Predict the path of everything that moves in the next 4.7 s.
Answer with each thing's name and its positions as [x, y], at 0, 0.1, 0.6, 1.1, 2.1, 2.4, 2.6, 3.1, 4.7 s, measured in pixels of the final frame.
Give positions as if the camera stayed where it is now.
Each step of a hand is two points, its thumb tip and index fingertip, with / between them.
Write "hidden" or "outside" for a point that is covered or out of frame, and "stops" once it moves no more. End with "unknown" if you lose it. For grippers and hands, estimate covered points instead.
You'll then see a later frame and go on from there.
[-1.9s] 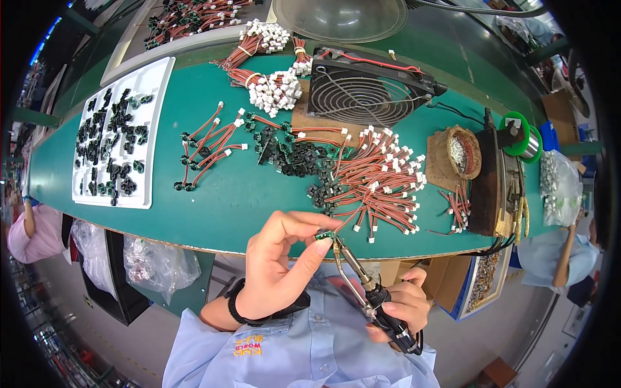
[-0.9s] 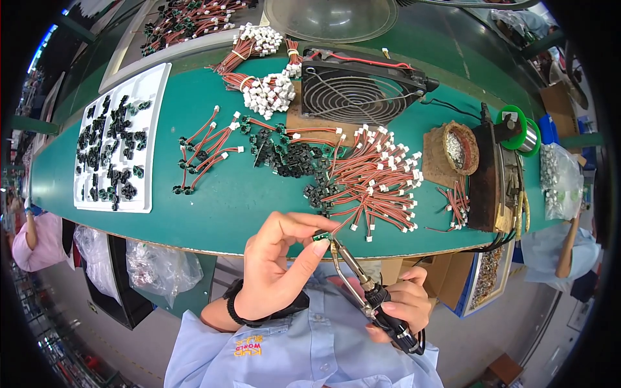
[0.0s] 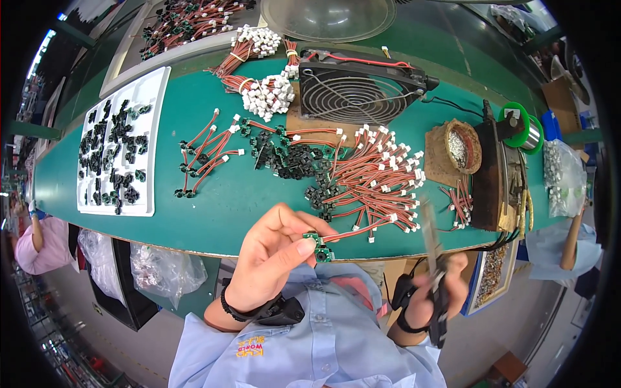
black soldering iron with solder feed tube: [438, 279] [404, 295] [377, 301] [378, 301] [378, 300] [388, 304] [417, 290] [419, 255] [410, 227]
small green circuit board with red lead: [318, 247] [319, 245] [318, 241] [319, 240] [322, 240] [322, 242] [319, 242] [338, 256] [348, 275]
left hand: [308, 243]/[304, 233] [310, 242]/[305, 233] [315, 252]/[306, 239] [317, 252]/[307, 238] [321, 251]/[309, 238] [318, 248]/[307, 236] [311, 245]/[302, 235] [333, 258]/[335, 239] [340, 283]/[358, 258]
right hand: [422, 304]/[446, 271] [386, 332]/[413, 301] [362, 333]/[380, 314] [363, 333]/[380, 313] [363, 332]/[381, 311] [371, 338]/[392, 313] [391, 329]/[424, 297] [363, 284]/[383, 287] [364, 267]/[395, 262]

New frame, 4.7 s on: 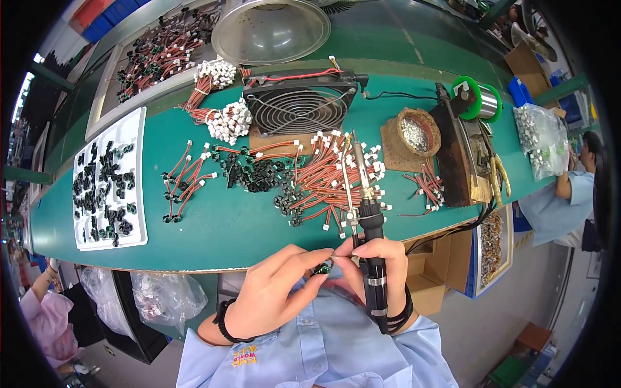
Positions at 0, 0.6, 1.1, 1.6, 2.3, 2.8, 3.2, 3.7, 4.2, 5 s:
black soldering iron with solder feed tube: [371, 215] [360, 212] [336, 221] [333, 221] [331, 221] [332, 219] [347, 213] [372, 257] [347, 284] [347, 284]
small green circuit board with red lead: [321, 269] [298, 258] [294, 259] [296, 261] [296, 261] [299, 262] [298, 263] [278, 231] stops
red and black wire with white plug: [347, 256] [324, 263] [314, 277] [315, 277] [316, 277] [321, 275] [326, 268] [288, 208] [279, 201] [277, 202]
left hand: [316, 278]/[326, 251] [293, 264]/[295, 239] [279, 256]/[297, 240] [280, 258]/[299, 240] [283, 263]/[296, 242] [289, 264]/[299, 243] [293, 265]/[294, 250] [278, 235]/[271, 233] [276, 233]/[265, 231] [280, 238]/[265, 237]
right hand: [336, 260]/[360, 249] [329, 267]/[358, 249] [308, 275]/[333, 266] [307, 276]/[329, 266] [310, 276]/[329, 265] [310, 278]/[337, 261] [315, 281]/[336, 254] [349, 300]/[383, 261] [342, 309]/[347, 293] [343, 309]/[350, 292]

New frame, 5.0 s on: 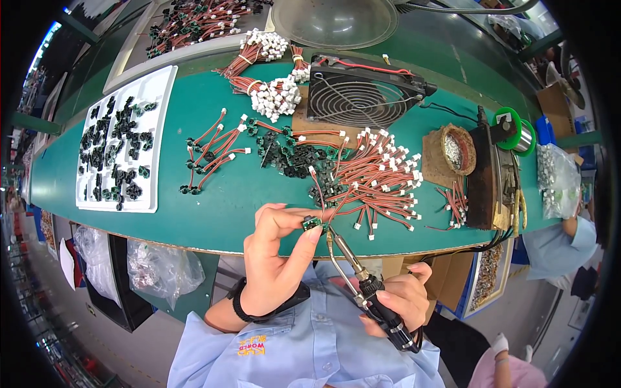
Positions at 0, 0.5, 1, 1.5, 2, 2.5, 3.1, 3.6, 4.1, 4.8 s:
black soldering iron with solder feed tube: [370, 287] [370, 288] [370, 292] [372, 294] [377, 295] [373, 294] [461, 219] [412, 199] [420, 215] [395, 229]
small green circuit board with red lead: [312, 224] [314, 226] [313, 228] [313, 226] [313, 225] [313, 228] [305, 228] [192, 189] stops
red and black wire with white plug: [319, 192] [320, 194] [319, 195] [323, 195] [326, 200] [324, 199] [344, 219] [217, 167] [223, 167] [223, 167]
red and black wire with white plug: hidden hidden hidden hidden hidden hidden hidden hidden [384, 238] [366, 256]
left hand: [314, 231]/[300, 227] [316, 232]/[300, 230] [315, 236]/[299, 231] [315, 235]/[299, 230] [314, 232]/[300, 228] [314, 236]/[301, 232] [297, 228]/[291, 230] [189, 195]/[187, 187] [322, 245]/[321, 226] [349, 261]/[353, 255]
right hand: [359, 311]/[374, 295] [358, 311]/[375, 295] [356, 315]/[375, 299] [357, 319]/[377, 301] [362, 325]/[384, 304] [358, 322]/[380, 301] [444, 235]/[468, 218] [390, 220]/[398, 211] [379, 236]/[401, 234] [359, 262]/[381, 252]

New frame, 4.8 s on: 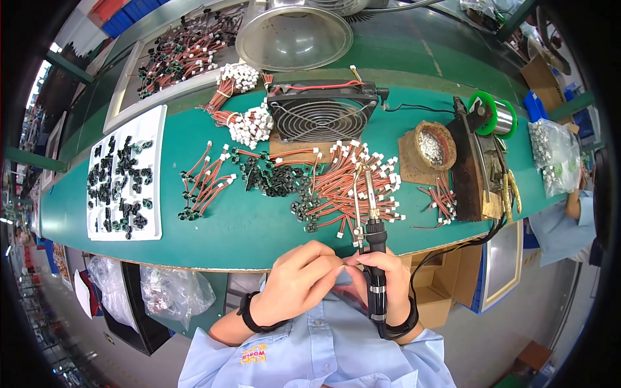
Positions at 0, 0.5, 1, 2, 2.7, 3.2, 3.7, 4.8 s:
black soldering iron with solder feed tube: [376, 233] [397, 222] [394, 227] [357, 222] [342, 223] [341, 224] [340, 225] [395, 239]
small green and black circuit board: hidden [294, 238] [295, 244] [317, 274] [311, 272] [311, 274] [311, 275] [304, 249]
red and black wire with white plug: [349, 262] [370, 245] [367, 247] [341, 277] [333, 276] [331, 278] [330, 279] [325, 231]
left hand: [334, 268]/[336, 262] [296, 256]/[292, 243] [297, 248]/[288, 237] [303, 267]/[319, 258] [297, 267]/[313, 260] [298, 270]/[313, 260] [298, 272]/[311, 261] [301, 249]/[294, 247]
right hand: [345, 269]/[361, 257] [367, 249]/[385, 246] [369, 250]/[382, 246] [329, 280]/[350, 259] [318, 278]/[338, 262] [319, 279]/[337, 263] [319, 280]/[338, 264] [346, 287]/[376, 259]

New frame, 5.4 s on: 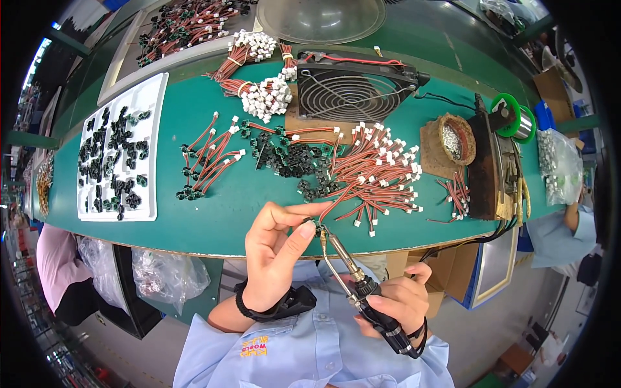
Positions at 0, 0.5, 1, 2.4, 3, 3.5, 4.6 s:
black soldering iron with solder feed tube: [366, 287] [363, 285] [364, 286] [366, 285] [366, 289] [405, 284] [434, 228]
small green and black circuit board: [312, 226] [314, 227] hidden hidden [318, 232] [315, 230] [325, 259]
red and black wire with white plug: [339, 200] [338, 199] hidden hidden [345, 201] [346, 204] [352, 252]
right hand: [356, 312]/[365, 298] [352, 312]/[366, 295] [355, 312]/[367, 295] [356, 314]/[370, 296] [358, 314]/[367, 299] [376, 310]/[404, 290] [397, 251]/[430, 248]

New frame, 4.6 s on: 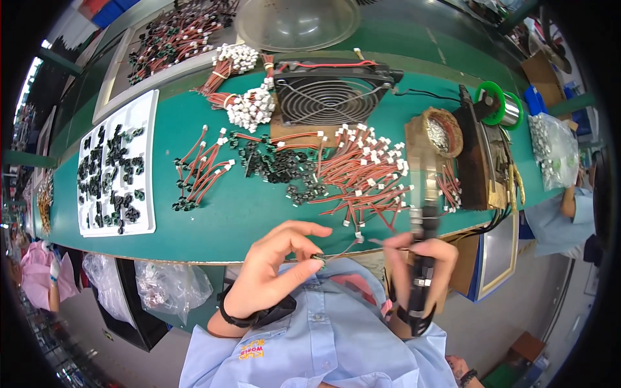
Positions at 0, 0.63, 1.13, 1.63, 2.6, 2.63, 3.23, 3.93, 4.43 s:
black soldering iron with solder feed tube: [425, 223] [380, 221] [354, 235] [338, 230] [379, 220] [376, 217] [362, 219] [358, 224] [356, 224]
small green and black circuit board: [317, 259] [338, 270] hidden hidden [320, 253] [318, 251] [319, 260] stops
red and black wire with white plug: [343, 251] [351, 243] hidden hidden [347, 244] [344, 241] [340, 255] [330, 262] [329, 262]
red and black wire with white plug: [388, 244] [354, 260] hidden hidden [361, 270] [358, 270] [348, 275] stops
left hand: [314, 262]/[315, 252] [331, 278]/[339, 265] [319, 272]/[324, 263] [323, 276]/[320, 266] [312, 259]/[314, 242] [310, 255]/[314, 239] [308, 256]/[323, 251] [302, 262]/[320, 250] [306, 260]/[320, 246]
right hand: [389, 248]/[421, 243] [352, 266]/[364, 254] [347, 268]/[343, 256] [335, 274]/[339, 269] [348, 273]/[378, 254] [347, 274]/[377, 254] [335, 277]/[359, 258] [338, 280]/[354, 264] [332, 280]/[357, 266]

